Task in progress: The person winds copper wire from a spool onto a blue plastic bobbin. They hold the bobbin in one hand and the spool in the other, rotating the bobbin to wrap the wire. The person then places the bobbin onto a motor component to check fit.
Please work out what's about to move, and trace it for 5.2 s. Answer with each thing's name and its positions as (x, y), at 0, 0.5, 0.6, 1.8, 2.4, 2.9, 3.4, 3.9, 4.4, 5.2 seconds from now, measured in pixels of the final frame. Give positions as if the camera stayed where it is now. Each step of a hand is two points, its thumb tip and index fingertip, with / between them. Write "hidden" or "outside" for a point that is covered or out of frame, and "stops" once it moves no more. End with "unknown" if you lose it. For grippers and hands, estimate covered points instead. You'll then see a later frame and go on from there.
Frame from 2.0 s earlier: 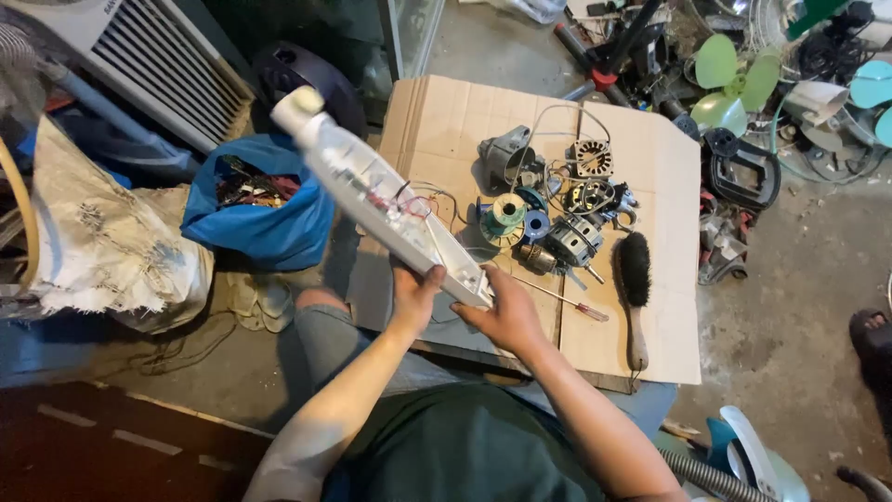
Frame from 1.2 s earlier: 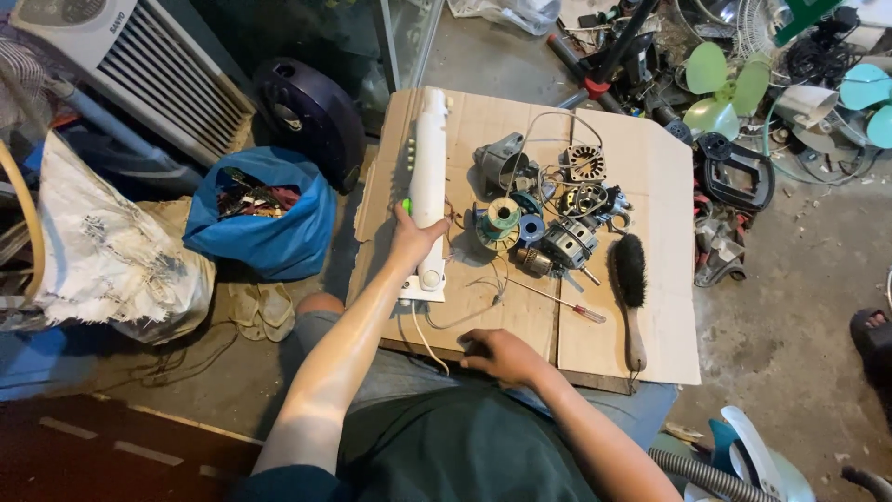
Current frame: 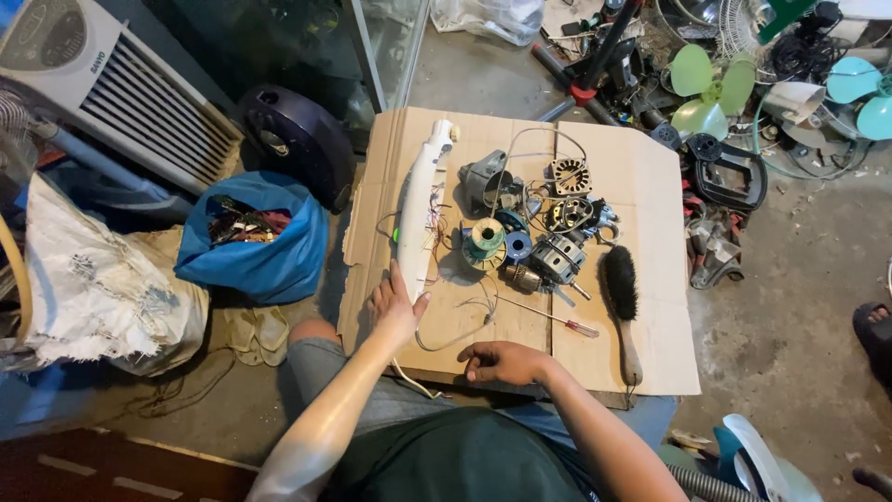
green spool of copper wire: (486, 237) (486, 237) (486, 237) (473, 244) (429, 320) (421, 327) (431, 329) (428, 333) (416, 337) (400, 351)
bright blue plastic bobbin: (517, 247) (517, 247) (517, 247) (517, 247) (516, 247) (525, 240) (530, 266) (506, 297) (518, 255) (519, 255)
left hand: (427, 295)/(391, 261) (430, 299)/(391, 260) (429, 306)/(391, 260) (483, 256)/(476, 216) (422, 329)/(417, 291) (413, 337)/(410, 299) (424, 343)/(422, 302) (415, 347)/(423, 306) (401, 355)/(410, 313) (387, 369)/(395, 330)
right hand: (467, 377)/(460, 362) (498, 353)/(491, 336) (531, 337)/(530, 320) (538, 334)/(544, 318) (519, 268)/(522, 252) (541, 249)/(541, 235) (551, 269)/(547, 263) (511, 314)/(514, 302) (520, 263)/(526, 248) (461, 207)/(465, 221)

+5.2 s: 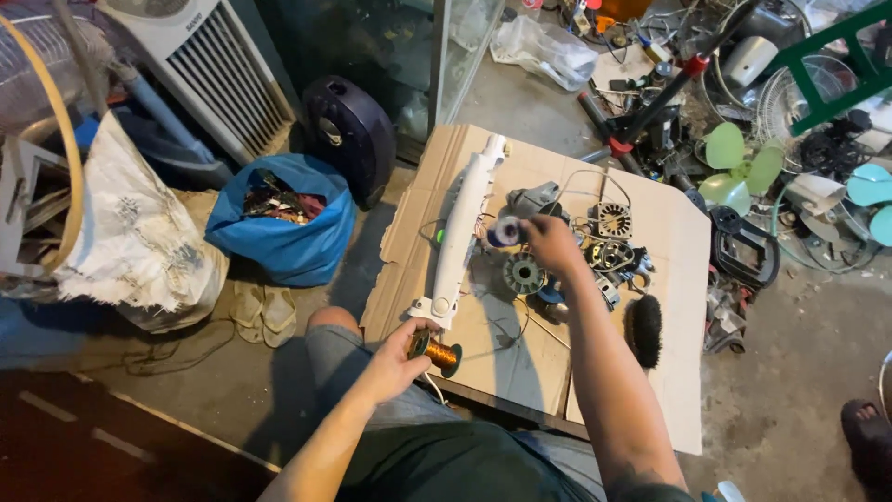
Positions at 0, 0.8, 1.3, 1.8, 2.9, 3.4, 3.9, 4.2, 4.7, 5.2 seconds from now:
green spool of copper wire: (438, 353) (518, 357) (496, 340) (500, 335) (500, 338) (510, 337) (528, 328) stops
dark blue plastic bobbin: (510, 231) (614, 362) (613, 372) (575, 349) (465, 360) (487, 362) (509, 363) (507, 341) (510, 330) (507, 328)
left hand: (423, 368)/(436, 331) (518, 381)/(517, 344) (493, 365)/(505, 345) (492, 364)/(513, 332) (465, 356)/(465, 342) (504, 354)/(495, 316) (521, 355)/(516, 331) (504, 340)/(491, 330) (520, 340)/(512, 333) (511, 330)/(511, 328)
right hand: (518, 227)/(517, 241) (637, 347)/(627, 353) (638, 372)/(618, 364) (610, 360)/(598, 360) (511, 323)/(507, 325) (532, 332)/(525, 332) (547, 345)/(539, 340) (564, 338)/(551, 333) (531, 344)/(538, 333) (518, 348)/(527, 344)

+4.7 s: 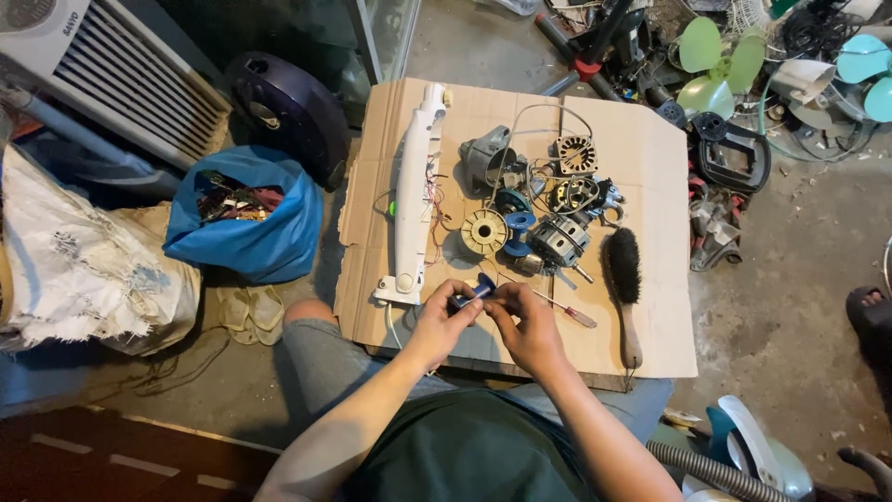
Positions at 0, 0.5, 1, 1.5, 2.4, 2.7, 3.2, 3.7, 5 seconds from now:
dark blue plastic bobbin: (470, 294) (467, 293) (466, 301) (456, 304) (451, 313) (453, 311) stops
left hand: (481, 303)/(473, 297) (471, 294)/(470, 291) (458, 295)/(455, 299) (441, 290)/(442, 296) (452, 302)/(447, 306) (453, 296)/(452, 299) (453, 307)/(454, 298) (458, 306)/(457, 302) (466, 323)/(463, 304)
right hand: (489, 306)/(496, 292) (477, 312)/(485, 306) (481, 314)/(491, 298) (460, 313)/(451, 315) (458, 318)/(461, 314) (462, 317)/(461, 311) (463, 313)/(466, 308) (474, 301)/(472, 291) (479, 314)/(478, 308)

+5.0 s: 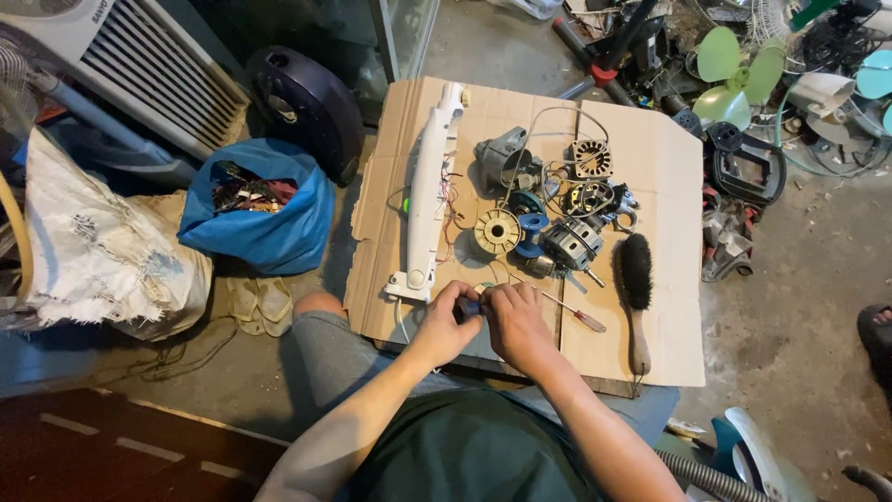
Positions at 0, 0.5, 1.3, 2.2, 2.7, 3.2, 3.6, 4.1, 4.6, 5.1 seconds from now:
dark blue plastic bobbin: (468, 307) (473, 312) (478, 318) (479, 326) (480, 323) (478, 316) (478, 314) (481, 322) (480, 323) (478, 330)
left hand: (475, 320)/(473, 301) (479, 314)/(472, 311) (480, 328)/(463, 315) (480, 332)/(468, 320) (478, 328)/(467, 318) (475, 322)/(465, 310) (480, 321)/(475, 309) stops
right hand: (488, 313)/(487, 306) (486, 308)/(486, 302) (495, 315)/(497, 314) (486, 319)/(491, 318) (490, 312)/(494, 318) (487, 307)/(489, 313) (489, 308)/(488, 310) (490, 313)/(481, 318) (488, 320)/(493, 322) (491, 324)/(490, 326)

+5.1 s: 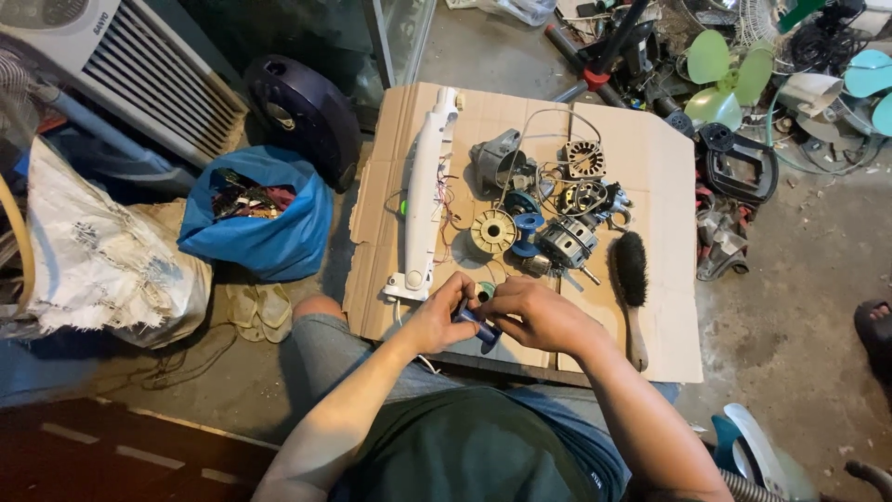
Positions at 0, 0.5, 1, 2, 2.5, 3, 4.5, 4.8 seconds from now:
green spool of copper wire: (484, 293) (484, 293) (484, 293) (484, 293) (484, 293) (484, 293) (517, 295) (517, 298)
dark blue plastic bobbin: (478, 326) (479, 314) (472, 293) (481, 310) (483, 323) (486, 331) (474, 312) (458, 317)
left hand: (475, 327)/(470, 300) (478, 321)/(470, 295) (475, 302)/(470, 284) (482, 320)/(473, 301) (480, 329)/(464, 314) (482, 334)/(476, 316) (468, 315)/(461, 299) (452, 318)/(440, 303)
right hand: (490, 319)/(489, 321) (493, 305)/(497, 313) (489, 290)/(492, 303) (486, 299)/(492, 303) (491, 306)/(491, 307) (491, 326)/(484, 325) (518, 289)/(517, 272) (515, 319)/(523, 282)

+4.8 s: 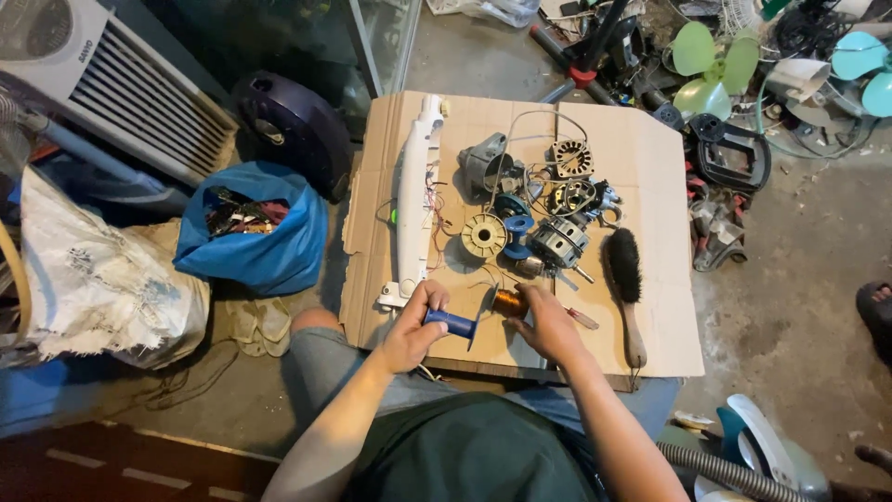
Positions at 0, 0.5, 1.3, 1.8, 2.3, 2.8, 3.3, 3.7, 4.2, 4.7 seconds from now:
green spool of copper wire: (509, 303) (502, 285) (501, 301) (501, 299) (501, 299) (501, 299) (501, 299) (501, 299) hidden hidden
dark blue plastic bobbin: (452, 325) (442, 328) (448, 340) (464, 342) (476, 337) (490, 309) (482, 303) (466, 291) (484, 316) (481, 307)
left hand: (445, 326)/(432, 311) (436, 330)/(424, 316) (441, 343)/(433, 328) (456, 343)/(451, 326) (468, 337)/(457, 322) (479, 313)/(477, 309) (474, 311)/(470, 301) (460, 295)/(443, 278) (474, 322)/(469, 308) (477, 306)/(461, 294)
right hand: (511, 323)/(517, 285) (501, 296)/(511, 264) (513, 326)/(509, 296) (507, 334)/(528, 262) (500, 309)/(500, 324) (507, 341)/(501, 334) (500, 305)/(498, 304) (495, 310)/(485, 308) (507, 297)/(504, 294) (500, 319)/(496, 307)

